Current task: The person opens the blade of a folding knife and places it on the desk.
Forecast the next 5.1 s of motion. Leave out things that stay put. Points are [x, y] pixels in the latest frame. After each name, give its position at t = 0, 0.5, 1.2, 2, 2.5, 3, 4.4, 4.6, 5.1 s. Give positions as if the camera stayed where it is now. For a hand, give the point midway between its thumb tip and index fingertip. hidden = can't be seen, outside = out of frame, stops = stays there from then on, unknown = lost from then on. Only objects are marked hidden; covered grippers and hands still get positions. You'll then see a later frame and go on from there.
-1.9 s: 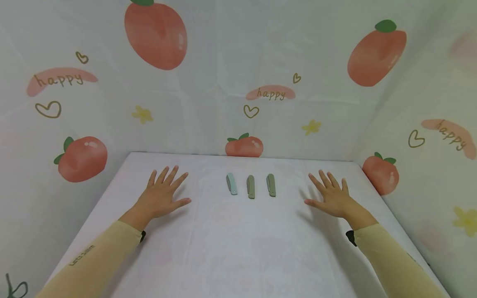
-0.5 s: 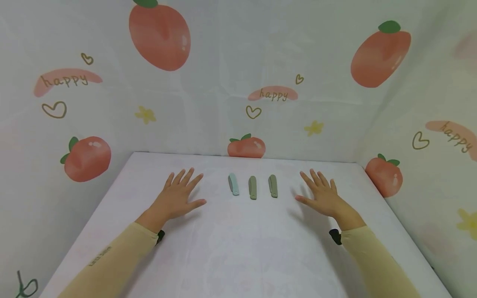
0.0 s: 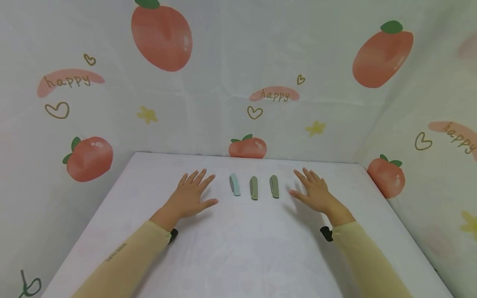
olive green folding knife: [274, 186] [274, 186] [274, 186] [274, 186] [274, 188] [274, 194] [265, 189] [265, 190] [263, 199]
left hand: [213, 189] [223, 189] [228, 187] [237, 187] [243, 187] [252, 190] [263, 194] [262, 195] [260, 198]
right hand: [292, 182] [287, 179] [278, 176] [271, 177] [269, 181] [271, 185] [267, 178] [266, 179] [262, 185]

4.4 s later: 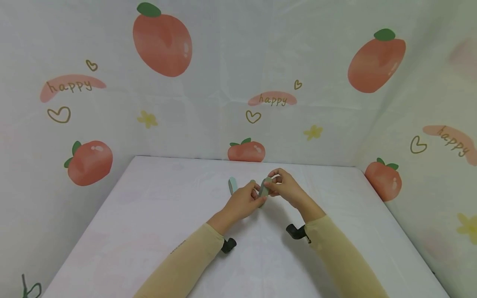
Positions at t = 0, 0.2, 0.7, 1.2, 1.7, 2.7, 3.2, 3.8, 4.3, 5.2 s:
olive green folding knife: [264, 191] [264, 192] [261, 201] [261, 205] [260, 208] [259, 203] [258, 196] stops
left hand: [262, 196] [261, 198] [259, 201] [257, 202] [255, 202] [243, 192] [236, 186] [234, 187] [233, 190] [232, 191]
right hand: [266, 180] [264, 182] [260, 188] [259, 190] [259, 194] [268, 189] stops

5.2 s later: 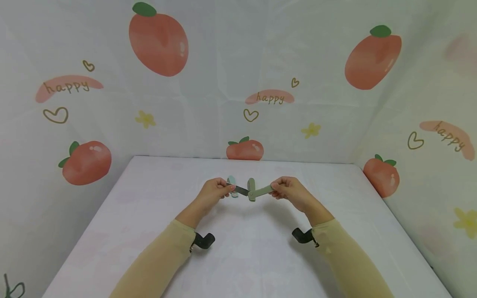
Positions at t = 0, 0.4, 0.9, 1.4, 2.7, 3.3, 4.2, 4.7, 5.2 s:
olive green folding knife: [256, 194] [254, 185] [254, 182] [254, 186] [256, 195] [261, 194] [279, 203] [281, 207] [281, 209]
left hand: [230, 189] [228, 185] [226, 184] [229, 188] [228, 196] [229, 194] [237, 187] [238, 185] [242, 184]
right hand: [270, 188] [271, 182] [271, 180] [271, 185] [275, 197] [282, 195] [299, 205] [301, 208] [301, 212]

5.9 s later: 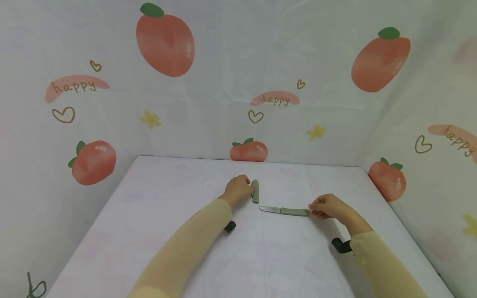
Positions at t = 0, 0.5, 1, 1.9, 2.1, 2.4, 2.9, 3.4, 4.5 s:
olive green folding knife: [256, 191] [256, 191] [256, 190] [256, 193] [255, 194] [254, 195] [255, 196] [254, 199] [249, 213]
left hand: [249, 187] [251, 192] [251, 193] [251, 197] [251, 198] [251, 199] [251, 201] [253, 203] [247, 207]
right hand: [310, 211] [307, 208] [300, 204] [280, 189] [276, 188] [271, 187] [265, 188] [258, 192] [251, 199]

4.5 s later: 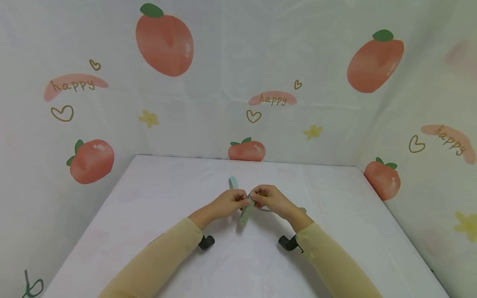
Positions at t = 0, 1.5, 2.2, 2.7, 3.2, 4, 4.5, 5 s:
olive green folding knife: [247, 211] [244, 203] [243, 212] [240, 213] [243, 205] [244, 182] [243, 187] [247, 195]
left hand: [245, 205] [227, 193] [225, 199] [222, 202] [222, 194] [220, 182] [220, 187] [223, 196]
right hand: [249, 197] [257, 194] [254, 201] [251, 203] [254, 195] [261, 181] [259, 187] [265, 196]

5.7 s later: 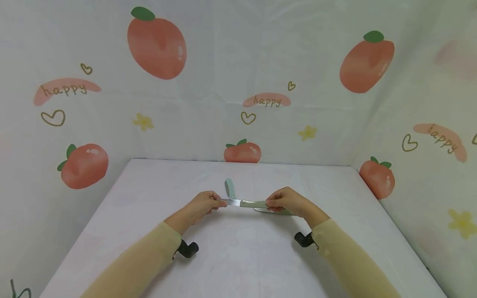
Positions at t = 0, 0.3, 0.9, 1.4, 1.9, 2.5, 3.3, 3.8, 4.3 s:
olive green folding knife: [246, 204] [246, 207] [249, 212] [249, 218] stops
left hand: [221, 204] [221, 210] [222, 208] [223, 195] [224, 188] [224, 188] [224, 194] stops
right hand: [264, 206] [264, 208] [268, 213] [269, 219] [269, 223] [273, 221] [269, 206] [255, 193] [245, 186]

